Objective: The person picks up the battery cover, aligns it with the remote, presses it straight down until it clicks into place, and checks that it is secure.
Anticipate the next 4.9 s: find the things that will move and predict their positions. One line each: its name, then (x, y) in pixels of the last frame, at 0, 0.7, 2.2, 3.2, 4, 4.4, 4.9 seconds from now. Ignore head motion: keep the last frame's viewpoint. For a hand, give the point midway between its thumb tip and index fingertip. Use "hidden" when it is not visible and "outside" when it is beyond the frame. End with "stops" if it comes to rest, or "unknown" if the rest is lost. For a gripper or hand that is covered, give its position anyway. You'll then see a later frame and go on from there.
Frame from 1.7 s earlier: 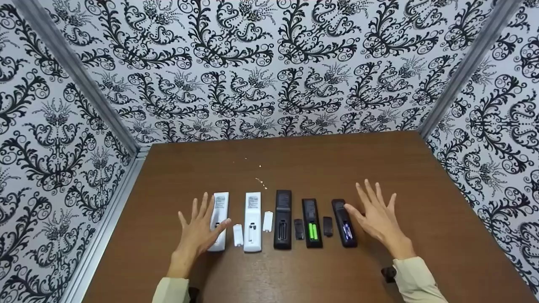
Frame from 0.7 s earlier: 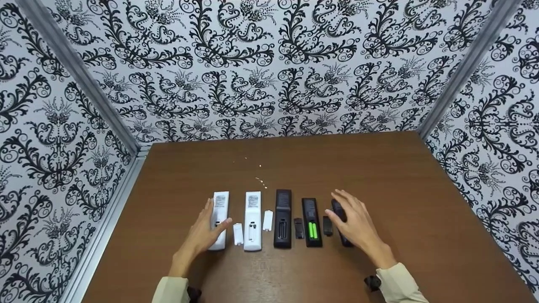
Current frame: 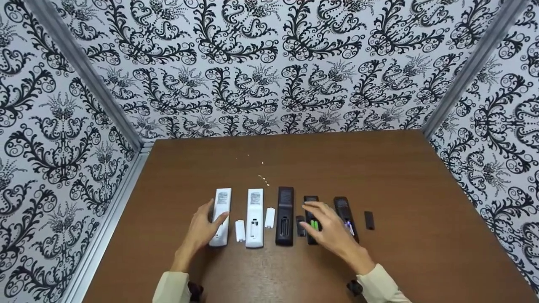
white battery cover: (240, 231) (240, 231) (240, 231) (239, 228) (239, 226) (233, 226) (229, 228)
right hand: (303, 218) (275, 231) (238, 242) (242, 239) (243, 244) (235, 240) (232, 240)

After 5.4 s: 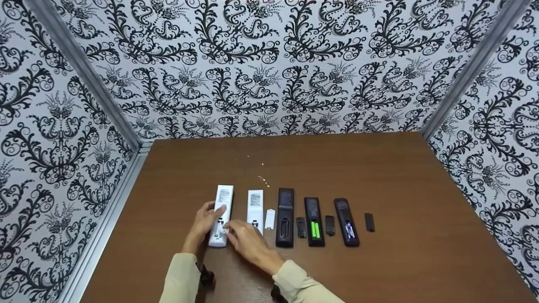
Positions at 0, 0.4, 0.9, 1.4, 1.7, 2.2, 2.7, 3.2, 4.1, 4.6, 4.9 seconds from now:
right hand: (226, 234) (220, 227) (219, 222) (219, 218) (219, 218) (218, 218) (219, 221) (220, 222) (226, 218) stops

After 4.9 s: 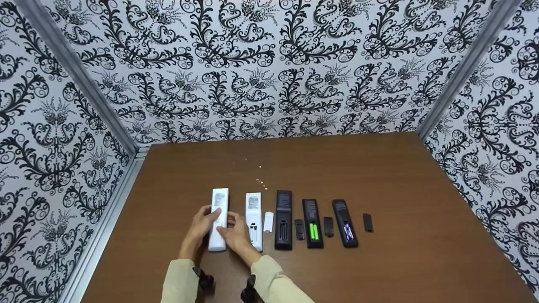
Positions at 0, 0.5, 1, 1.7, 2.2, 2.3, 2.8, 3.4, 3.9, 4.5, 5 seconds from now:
left hand: (219, 209) (219, 210) (220, 210) (221, 211) (219, 212) (219, 212) (218, 212) (221, 209) (234, 205) (247, 204) (254, 207)
right hand: (224, 223) (224, 223) (226, 222) (225, 223) (225, 223) (225, 224) (226, 227) (232, 234) (249, 234) (267, 229) (268, 231)

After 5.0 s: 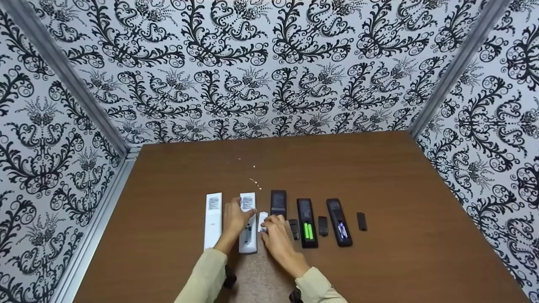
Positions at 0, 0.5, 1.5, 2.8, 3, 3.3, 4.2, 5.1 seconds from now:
white battery cover: (263, 221) (262, 220) (261, 219) (260, 223) (257, 224) (252, 227) (247, 233) (246, 233)
right hand: (263, 232) (261, 234) (260, 231) (259, 218) (257, 216) (252, 218) (246, 225) (246, 226)

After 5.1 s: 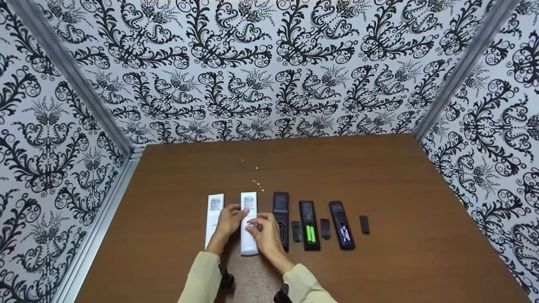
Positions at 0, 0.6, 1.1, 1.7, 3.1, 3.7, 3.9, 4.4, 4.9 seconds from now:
left hand: (247, 211) (247, 211) (247, 212) (247, 211) (249, 211) (255, 211) (263, 211) (280, 211) (282, 211)
right hand: (248, 228) (254, 221) (251, 224) (252, 223) (253, 226) (267, 226) (276, 227) (295, 237) (298, 241)

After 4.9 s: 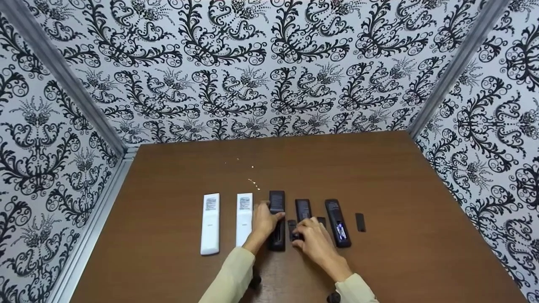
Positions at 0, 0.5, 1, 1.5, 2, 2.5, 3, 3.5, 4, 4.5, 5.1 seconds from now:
black battery cover: (293, 229) (293, 229) (294, 228) (294, 226) (294, 228) (286, 223) (279, 229) stops
right hand: (294, 240) (294, 242) (295, 239) (294, 237) (293, 235) (284, 221) (278, 221) (277, 223) (275, 223) (280, 219) (281, 219)

